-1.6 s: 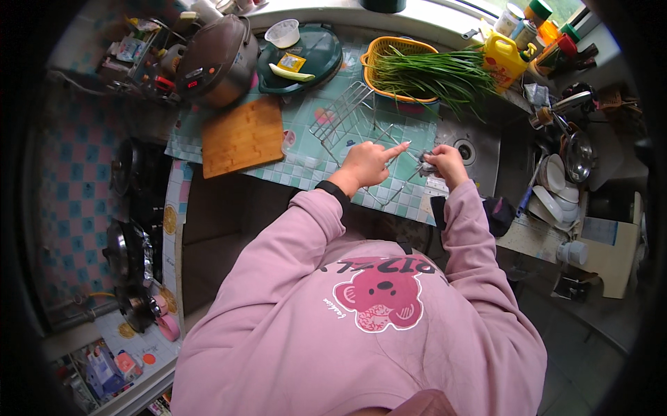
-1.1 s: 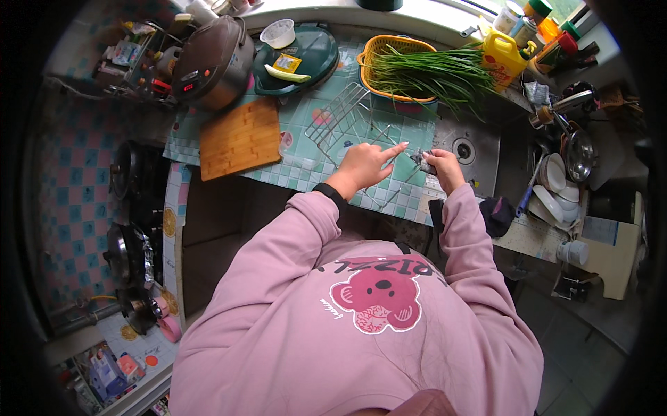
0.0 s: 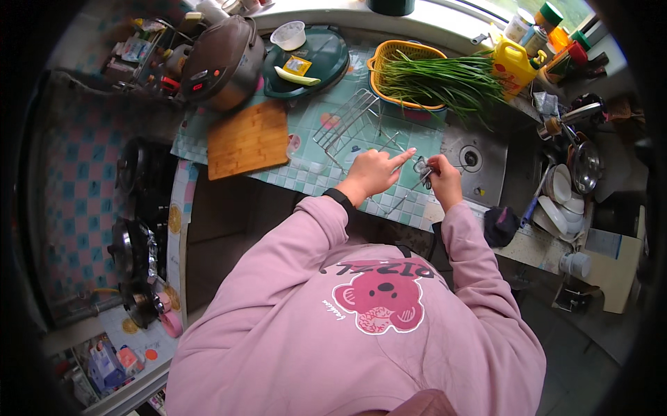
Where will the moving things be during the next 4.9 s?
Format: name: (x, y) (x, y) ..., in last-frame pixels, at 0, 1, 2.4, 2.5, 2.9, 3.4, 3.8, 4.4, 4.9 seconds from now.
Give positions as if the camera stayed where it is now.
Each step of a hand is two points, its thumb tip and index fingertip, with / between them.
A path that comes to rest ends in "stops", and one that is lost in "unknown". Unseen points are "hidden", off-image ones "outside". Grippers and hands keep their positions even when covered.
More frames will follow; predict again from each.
small gray cloth: (424, 170) (423, 169) (400, 192) (402, 194) (403, 196) (390, 205) (384, 209) (389, 209) (428, 204)
right hand: (431, 171)/(431, 161) (427, 172)/(432, 157) (408, 190)/(403, 189) (406, 188)/(403, 189) (406, 188)/(404, 192) (390, 207)/(389, 209) (383, 217)/(380, 209) (389, 213)/(389, 214) (428, 206)/(428, 204)

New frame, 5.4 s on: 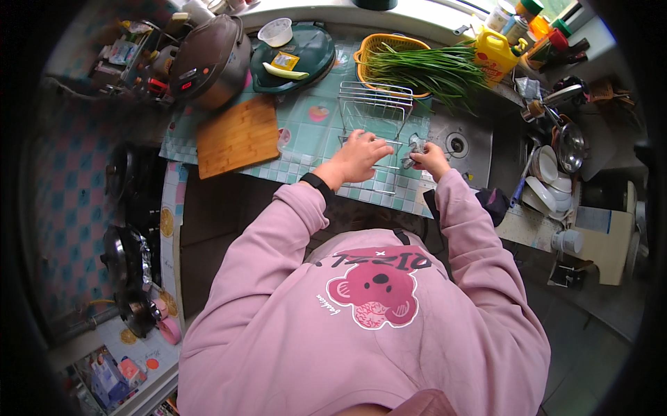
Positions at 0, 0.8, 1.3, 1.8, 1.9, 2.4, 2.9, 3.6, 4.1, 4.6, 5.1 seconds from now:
metal wire rack: (372, 131) (369, 136) (370, 136) (369, 135) (369, 135) (367, 136) (366, 137) (366, 137) (384, 138) (379, 137) (381, 134)
small gray cloth: (414, 152) (397, 163) (397, 166) (397, 172) (401, 176) (399, 158) (396, 158) (394, 163) (407, 156) (411, 179) (408, 162)
left hand: (373, 167)/(389, 152) (390, 174)/(399, 144) stops
right hand: (409, 155)/(413, 150) (394, 162)/(399, 162) (394, 166)/(398, 167) (392, 172)/(396, 175) (398, 175)/(401, 179) (393, 161)/(394, 160) (396, 161)/(394, 159) (390, 166)/(394, 167) (395, 159)/(404, 161) (412, 174)/(414, 171) (405, 160)/(410, 161)

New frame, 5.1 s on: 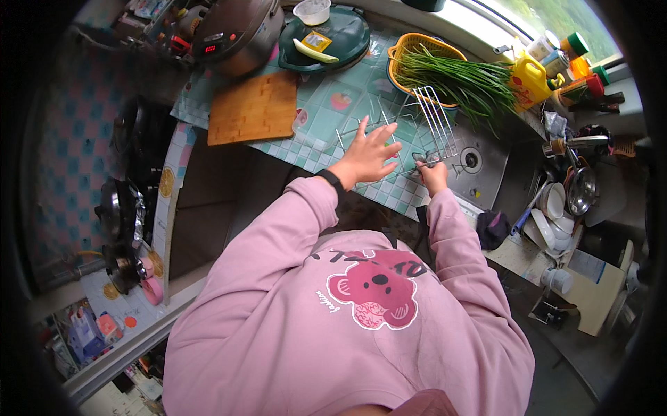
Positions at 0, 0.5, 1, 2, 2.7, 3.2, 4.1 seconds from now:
right hand: (418, 164)/(423, 166) (419, 160)/(422, 165) (422, 164)/(428, 167) (419, 166)/(417, 166) (424, 174)/(429, 175) (421, 159)/(423, 159) (429, 153)/(424, 159)

